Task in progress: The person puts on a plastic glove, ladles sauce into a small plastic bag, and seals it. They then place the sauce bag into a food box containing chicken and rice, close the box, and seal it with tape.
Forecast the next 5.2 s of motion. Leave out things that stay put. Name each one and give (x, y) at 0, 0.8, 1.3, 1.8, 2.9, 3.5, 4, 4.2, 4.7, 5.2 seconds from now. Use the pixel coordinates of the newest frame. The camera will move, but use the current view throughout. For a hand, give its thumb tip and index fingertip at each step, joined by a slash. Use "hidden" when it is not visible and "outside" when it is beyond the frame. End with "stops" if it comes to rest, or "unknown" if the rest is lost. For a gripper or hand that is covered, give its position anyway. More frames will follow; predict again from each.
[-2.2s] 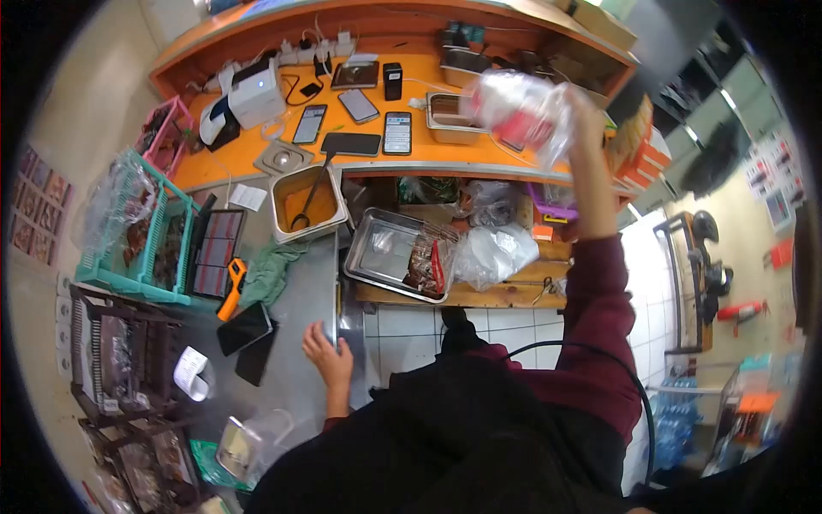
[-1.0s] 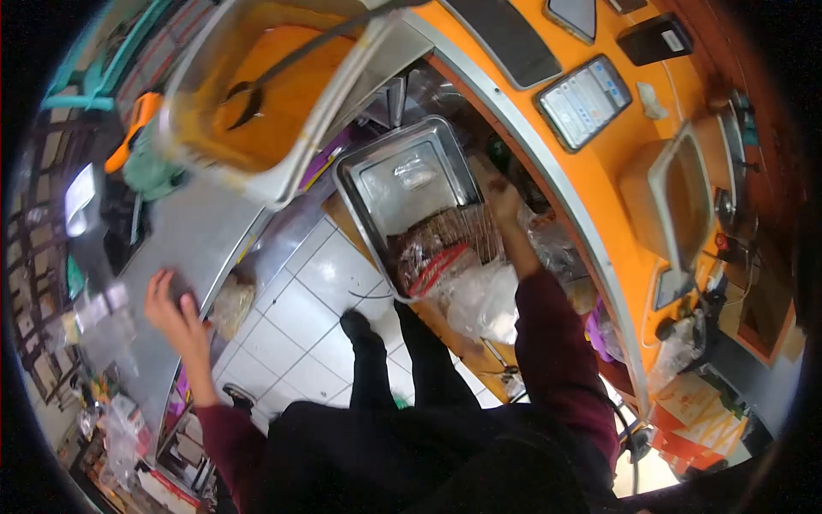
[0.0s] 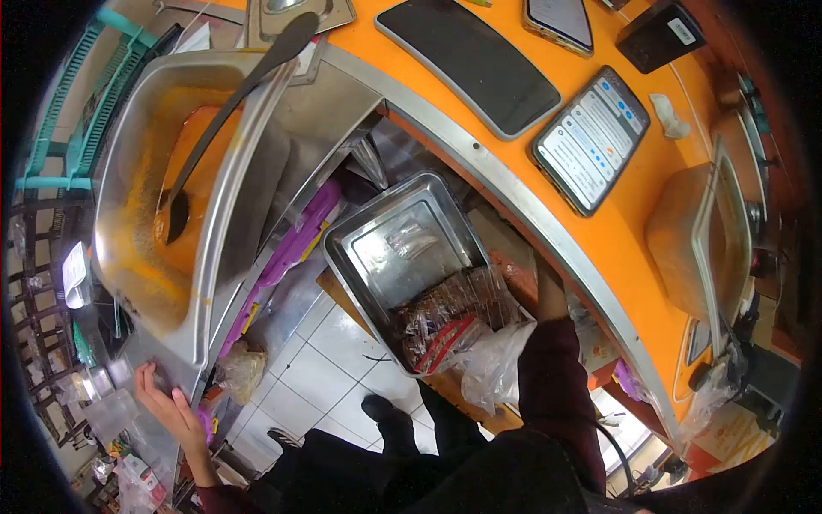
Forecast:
crumpled green and white plastic pack: hidden (406, 380) (381, 410) (390, 382) (388, 348) (380, 326) (384, 316) (366, 322) (368, 307) (387, 267)
left hand: (172, 388)/(147, 365) (402, 409)/(382, 360) (367, 429)/(358, 407) (362, 386)/(367, 374) (367, 347)/(362, 335) (369, 306)/(370, 290) (386, 323)/(339, 290) (374, 321)/(328, 291) (376, 317)/(341, 271) (362, 278)/(324, 274)
right hand: (540, 233)/(532, 233) (424, 407)/(426, 405) (399, 441)/(396, 434) (393, 418)/(391, 412) (413, 383)/(402, 380) (410, 343)/(399, 330) (391, 358)/(371, 350) (382, 396)/(358, 393) (393, 347)/(386, 337) (459, 331)/(451, 338)

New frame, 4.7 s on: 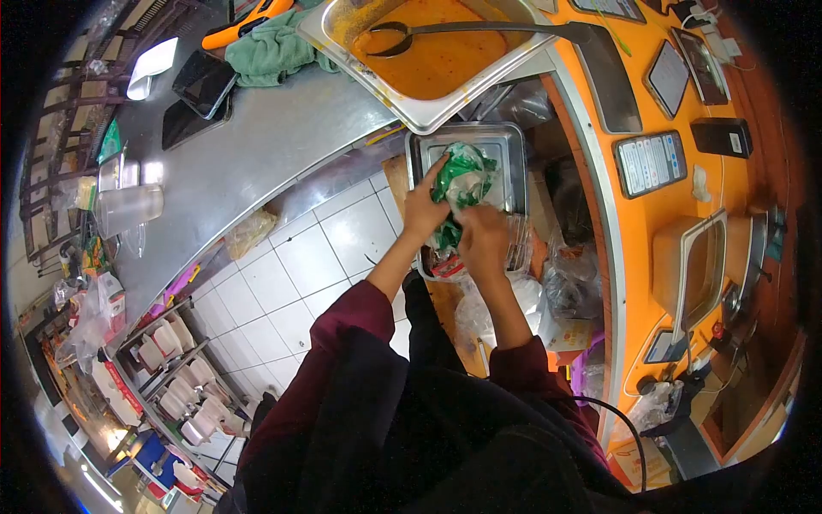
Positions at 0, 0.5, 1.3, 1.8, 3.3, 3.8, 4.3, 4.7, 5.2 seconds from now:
crumpled green and white plastic pack: (461, 188) (469, 174) (430, 186) stops
flat green printed plastic packet: hidden (466, 266) (166, 387) (82, 394) (84, 256) stops
white stack of plastic bags: hidden hidden hidden (69, 368) (94, 228) stops
red and white food box with receipt in clear bag: (105, 302) (105, 302) (105, 302) hidden (103, 298) (102, 312) (97, 326) (104, 323) (91, 357)
left hand: (453, 202)/(446, 156) (443, 172)/(408, 157) (153, 395)/(154, 394) (81, 397)/(79, 382) (54, 335)/(49, 335) (65, 369)/(67, 367) (65, 352)/(68, 349) (61, 367)/(60, 359) (67, 389)/(66, 388)
right hand: (462, 226)/(464, 215) (529, 227)/(519, 231) (152, 388)/(150, 389) (65, 390)/(58, 387) (60, 217)/(60, 211) (81, 334)/(81, 338) (48, 304)/(45, 299) (92, 329)/(91, 333) (61, 367)/(64, 353)

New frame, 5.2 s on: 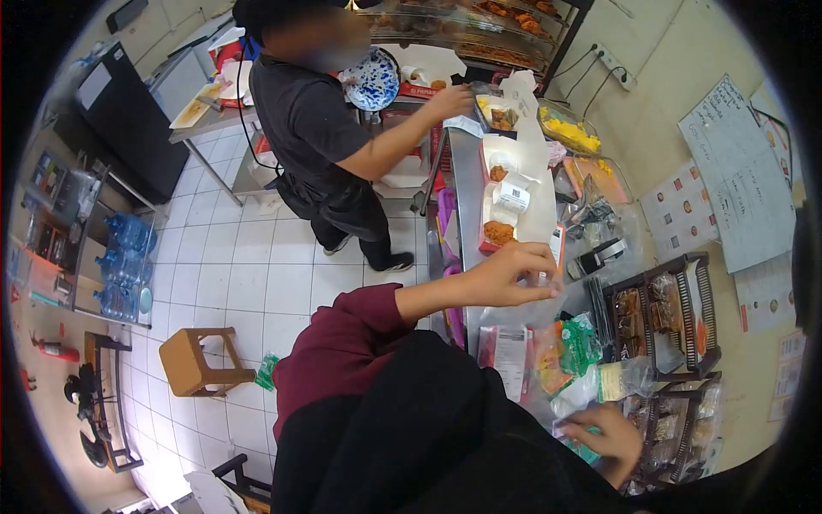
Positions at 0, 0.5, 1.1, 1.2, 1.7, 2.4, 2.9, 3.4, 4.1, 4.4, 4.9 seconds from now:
red and white food box with receipt in clear bag: (509, 362) (485, 346) (500, 346) (526, 346) (499, 364) (511, 332) (513, 335) (504, 339) (511, 336) stops
left hand: (553, 294)/(557, 288) (490, 376)/(564, 371) (556, 339)/(551, 349) (581, 309)/(572, 322) (572, 374)/(587, 374) (526, 334)/(515, 319) (519, 333)/(518, 327) (518, 324)/(526, 317) stops
right hand: (563, 436)/(564, 420) (541, 339)/(544, 335) (590, 380)/(619, 377) (543, 377)/(580, 381) (516, 374)/(524, 357) (564, 492)/(565, 493) (604, 464)/(607, 465) (535, 328)/(549, 305) (507, 327)/(512, 331) (510, 327)/(514, 330) (517, 327)/(521, 330)

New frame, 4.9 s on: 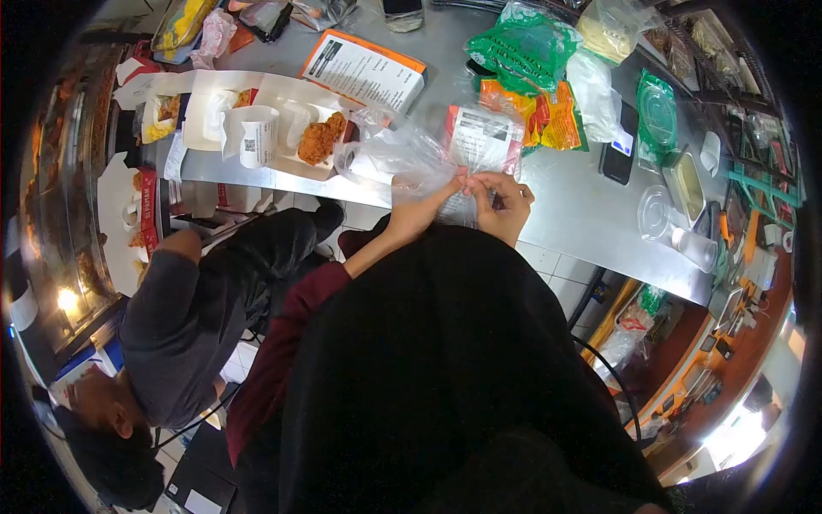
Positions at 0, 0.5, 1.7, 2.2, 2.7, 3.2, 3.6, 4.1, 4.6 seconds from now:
red and white food box with receipt in clear bag: (478, 157) (473, 158) (477, 180) (476, 159) (496, 97) (583, 139) (654, 278) (705, 297) (705, 291)
left hand: (460, 179)/(459, 172) (458, 202)/(478, 168) (478, 130)/(456, 108) (440, 197)/(423, 169) (463, 191)/(434, 137) (549, 235)/(547, 210) (617, 317)/(650, 281) (601, 249)/(608, 245) (263, 182)/(251, 190)
right hand: (467, 182)/(475, 179) (488, 169)/(489, 163) (498, 108)/(501, 108) (490, 185)/(499, 164) (547, 154)/(576, 99) (631, 232)/(657, 197) (664, 339)/(672, 317) (716, 321)/(711, 322) (751, 250)/(757, 238)

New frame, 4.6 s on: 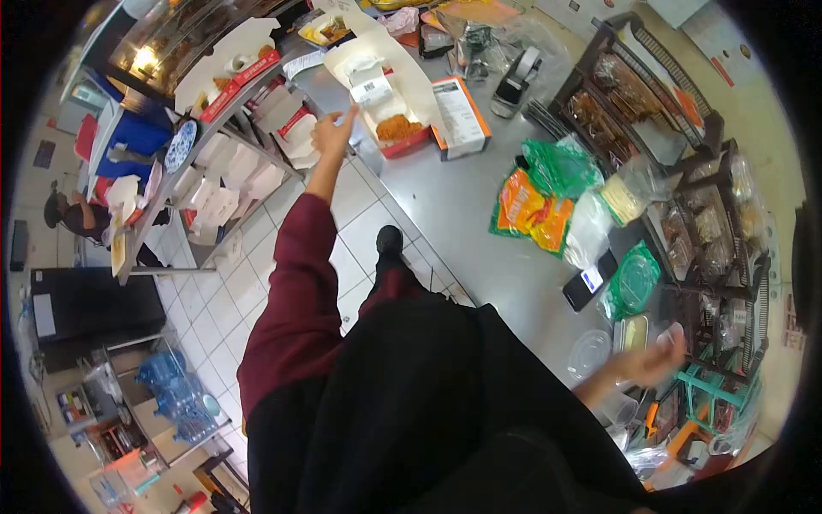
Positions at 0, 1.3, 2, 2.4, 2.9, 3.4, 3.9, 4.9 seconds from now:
open food box with fried chicken and rice: (392, 113) (392, 123) (463, 178) (465, 180) (465, 180) (465, 180) (465, 180) hidden
white printed paper receipt: (370, 87) (445, 214) (443, 238) (457, 227) (466, 225) (468, 265) hidden hidden
left hand: (350, 119)/(337, 118) (384, 156)/(385, 152) (455, 211)/(460, 207) (408, 228)/(429, 234) (408, 226)/(428, 231) (476, 311)/(491, 321) (486, 396)/(487, 396) (481, 407)/(480, 403)
right hand: (669, 340)/(678, 333) (434, 227)/(471, 221) (452, 243)/(487, 236) (455, 243)/(472, 239) (450, 251)/(451, 245) (426, 408)/(426, 408) (469, 471)/(471, 470) (540, 475)/(549, 481)

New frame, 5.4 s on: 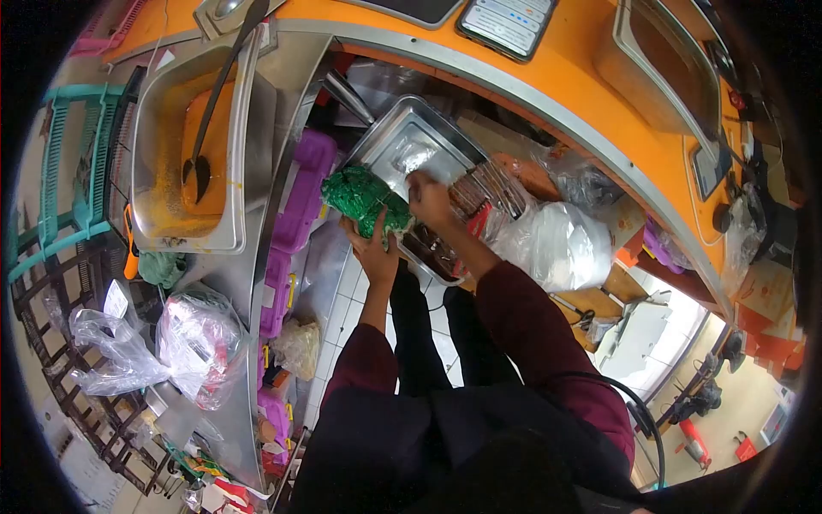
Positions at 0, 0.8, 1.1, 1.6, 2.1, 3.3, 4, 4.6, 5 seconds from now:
small clear plastic bag: (414, 157) (414, 157) (415, 165) (415, 184) (498, 336) (615, 458) (769, 291) outside (458, 258)
left hand: (392, 234)/(382, 207) (409, 198)/(412, 195) (391, 211)/(392, 208) (397, 215)/(395, 206) (458, 276)/(455, 269) (584, 439)/(575, 436) (742, 286)/(768, 207) (585, 35)/outside (522, 239)/(476, 201)
right hand: (411, 193)/(406, 182) (426, 217)/(423, 210) (423, 174)/(429, 172) (431, 185)/(436, 186) (500, 345)/(517, 325) (637, 449)/(639, 434) (760, 216)/(757, 215) unknown

